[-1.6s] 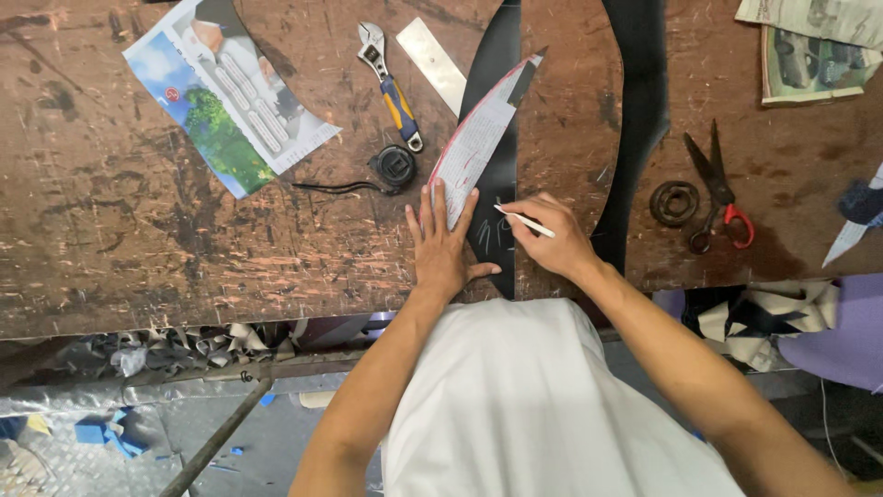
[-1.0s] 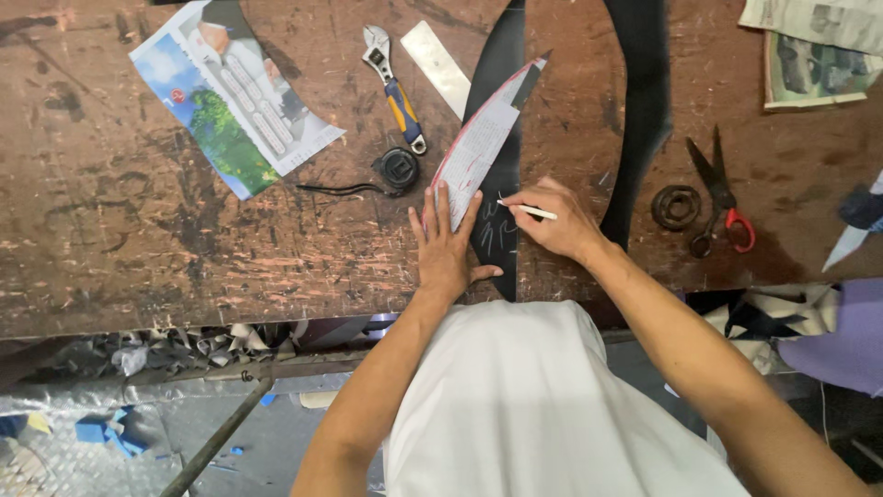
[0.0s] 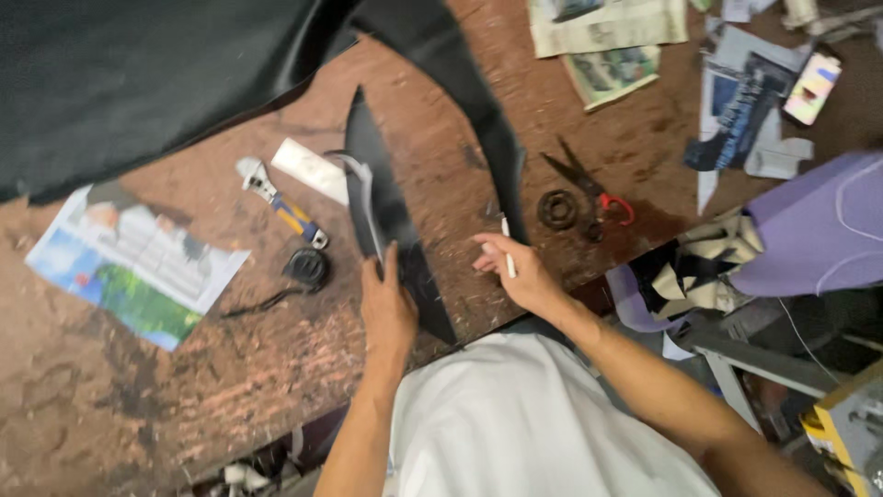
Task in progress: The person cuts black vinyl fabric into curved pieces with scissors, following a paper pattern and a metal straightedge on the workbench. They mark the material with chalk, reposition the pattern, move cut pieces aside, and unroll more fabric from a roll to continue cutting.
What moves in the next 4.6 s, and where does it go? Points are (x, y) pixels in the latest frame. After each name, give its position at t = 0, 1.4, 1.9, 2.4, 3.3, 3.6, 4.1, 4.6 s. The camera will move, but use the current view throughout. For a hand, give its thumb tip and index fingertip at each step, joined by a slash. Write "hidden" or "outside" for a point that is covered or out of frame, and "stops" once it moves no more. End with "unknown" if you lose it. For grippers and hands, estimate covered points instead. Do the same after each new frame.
white chalk pencil: (508, 248) (689, 17) hidden hidden outside outside outside outside
curved red-edged paper pattern: (364, 200) (667, 19) outside outside hidden hidden hidden hidden
left hand: (399, 290)/(394, 241) (758, 104)/(762, 48) (643, 94)/(631, 55) (543, 189)/(511, 177) (521, 228)/(481, 228) stops
right hand: (489, 250)/(476, 239) (678, 15)/outside unknown

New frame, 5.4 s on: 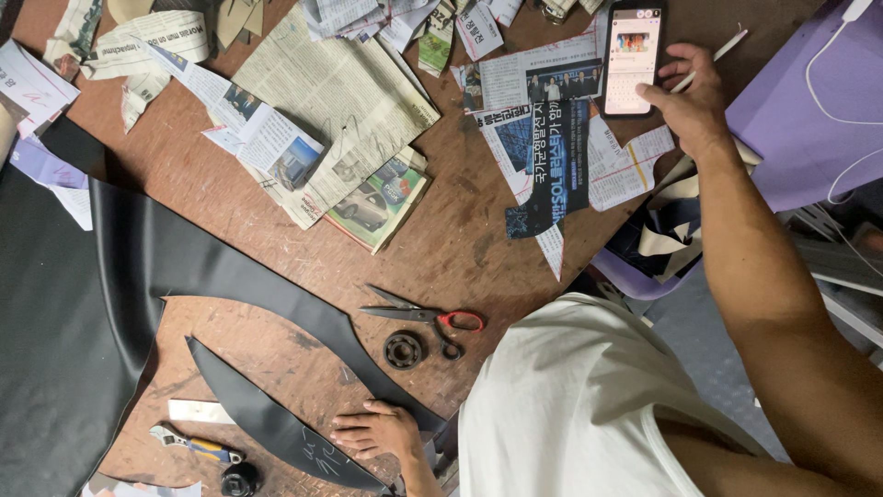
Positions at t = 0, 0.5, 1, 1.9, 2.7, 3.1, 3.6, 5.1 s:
white chalk pencil: (709, 61) (708, 60) (712, 52) (714, 51) (719, 59) (721, 59) (713, 48) (429, 244)
left hand: (364, 397)/(327, 421) (364, 398)/(328, 421) (364, 398)/(326, 420) (365, 398)/(327, 419) (365, 398)/(327, 420) (364, 398)/(327, 422) (364, 401)/(325, 424) (374, 496)/(368, 484)
right hand: (634, 85)/(666, 42) (629, 88)/(664, 41) (617, 84)/(669, 37) (620, 83)/(670, 39) (650, 57)/(681, 38) (657, 49)/(680, 39) (662, 73)/(650, 59) (388, 355)/(373, 333)

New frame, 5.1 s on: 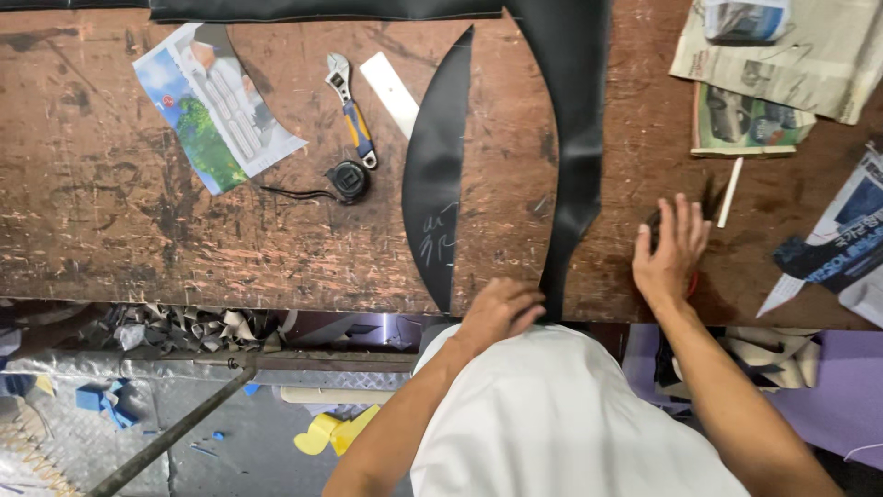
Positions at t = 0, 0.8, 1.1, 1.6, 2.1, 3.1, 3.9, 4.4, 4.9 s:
crescent vinyl piece with beige backing: (435, 168) (455, 196) (497, 91) outside (555, 32) (550, 38) stops
colorful magazine page: (214, 108) (214, 108) (214, 108) (214, 108) (245, 130) (592, 190) (783, 29) (755, 54) (755, 54)
left hand: (536, 311)/(539, 297) (424, 263)/(438, 247) outside (363, 99)/(337, 72) (277, 174)/(259, 154) (534, 259)/(538, 255) (542, 274)/(543, 267) (399, 171)/(367, 168) (362, 149)/(326, 140)
right hand: (640, 229)/(660, 201) (455, 277)/(443, 261) (492, 181)/(492, 171) (566, 109)/(561, 109) (576, 169)/(586, 155) (638, 204)/(642, 168) (837, 62)/outside (755, 155)/(757, 142) (531, 158)/(529, 142)

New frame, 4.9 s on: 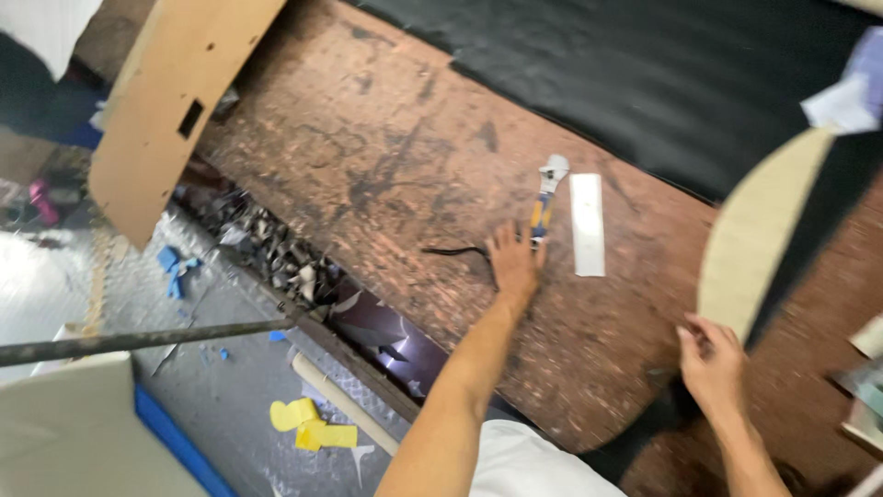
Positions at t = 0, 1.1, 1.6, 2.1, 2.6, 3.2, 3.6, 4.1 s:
blue and yellow adjustable wrench: (544, 203) (628, 328) (776, 430) (752, 415) (760, 432) stops
black tape measure: (505, 257) (587, 383) (733, 457) (718, 457) (703, 457) (713, 489) stops
flat metal straightedge: (588, 224) (702, 419) (781, 493) (781, 479) (796, 482) (802, 495) stops
left hand: (549, 237)/(526, 214) (630, 393)/(628, 368) (787, 496)/(777, 467) (739, 460)/(731, 433) (748, 496)/(747, 461) (724, 485)/(724, 451) (651, 430)/(662, 412) (441, 220)/(447, 208)
right hand: (686, 332)/(692, 318) (694, 438)/(690, 428) outside outside/(785, 495) outside outside (717, 447)/(734, 445) (712, 368)/(734, 374)

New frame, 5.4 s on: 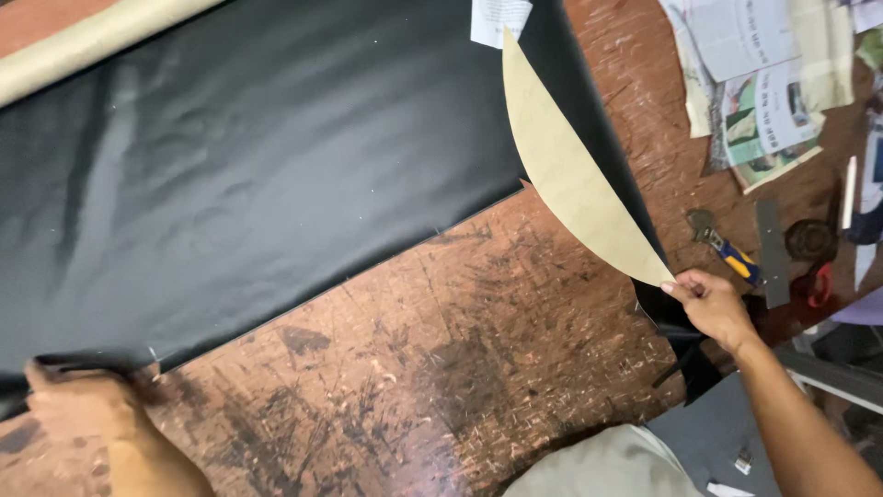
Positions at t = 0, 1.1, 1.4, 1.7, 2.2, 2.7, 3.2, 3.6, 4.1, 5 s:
crescent vinyl piece with beige backing: (568, 173) (604, 240) (623, 223) (622, 211) (623, 219) (646, 232) (648, 228) (647, 222) (644, 214) (613, 220)
large black vinyl sheet: (262, 173) (329, 243) stops
left hand: (36, 373)/(14, 358) (630, 293)/(602, 252) (654, 277)/(634, 222) (651, 263)/(632, 203) (652, 268)/(621, 207) (654, 268)/(622, 205) (643, 278)/(612, 207) (649, 274)/(613, 205) (647, 280)/(609, 213) (607, 255)/(592, 218)
right hand: (665, 286)/(672, 285) (693, 383)/(694, 373) (705, 414)/(703, 408) (743, 395)/(740, 392) (762, 331)/(756, 321) (712, 316)/(708, 284) (712, 318)/(706, 286) (707, 317)/(702, 283) (701, 326)/(691, 290) (659, 293)/(658, 261)

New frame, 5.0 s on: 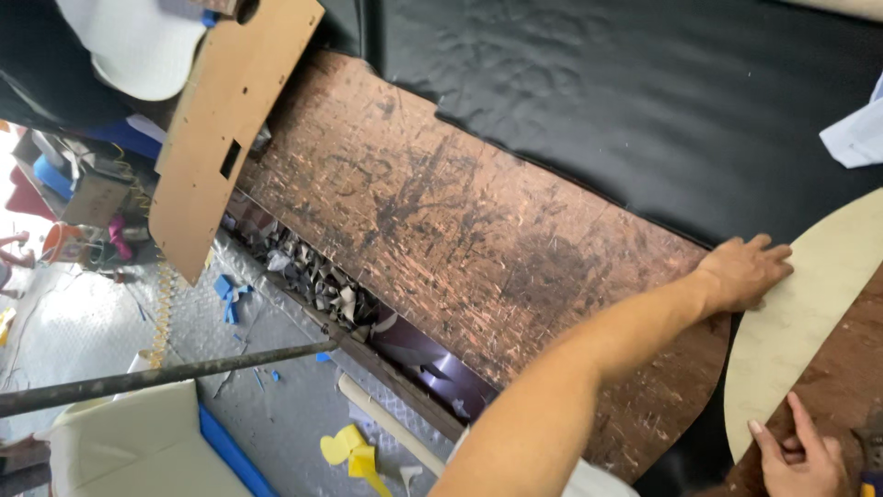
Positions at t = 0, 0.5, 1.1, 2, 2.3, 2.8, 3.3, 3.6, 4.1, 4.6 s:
left hand: (761, 306)/(788, 270) (767, 290)/(814, 242) (760, 289)/(809, 238) (707, 399)/(729, 355) (704, 410)/(730, 357) (706, 419)/(741, 360) (726, 429)/(751, 360) (745, 433)/(759, 352) (750, 442)/(770, 359) (758, 425)/(772, 350)
right hand: (753, 426)/(789, 403) (741, 404)/(777, 369) (730, 391)/(778, 351) (748, 418)/(785, 387) (745, 419)/(781, 388) (744, 424)/(778, 394) outside outside outside outside

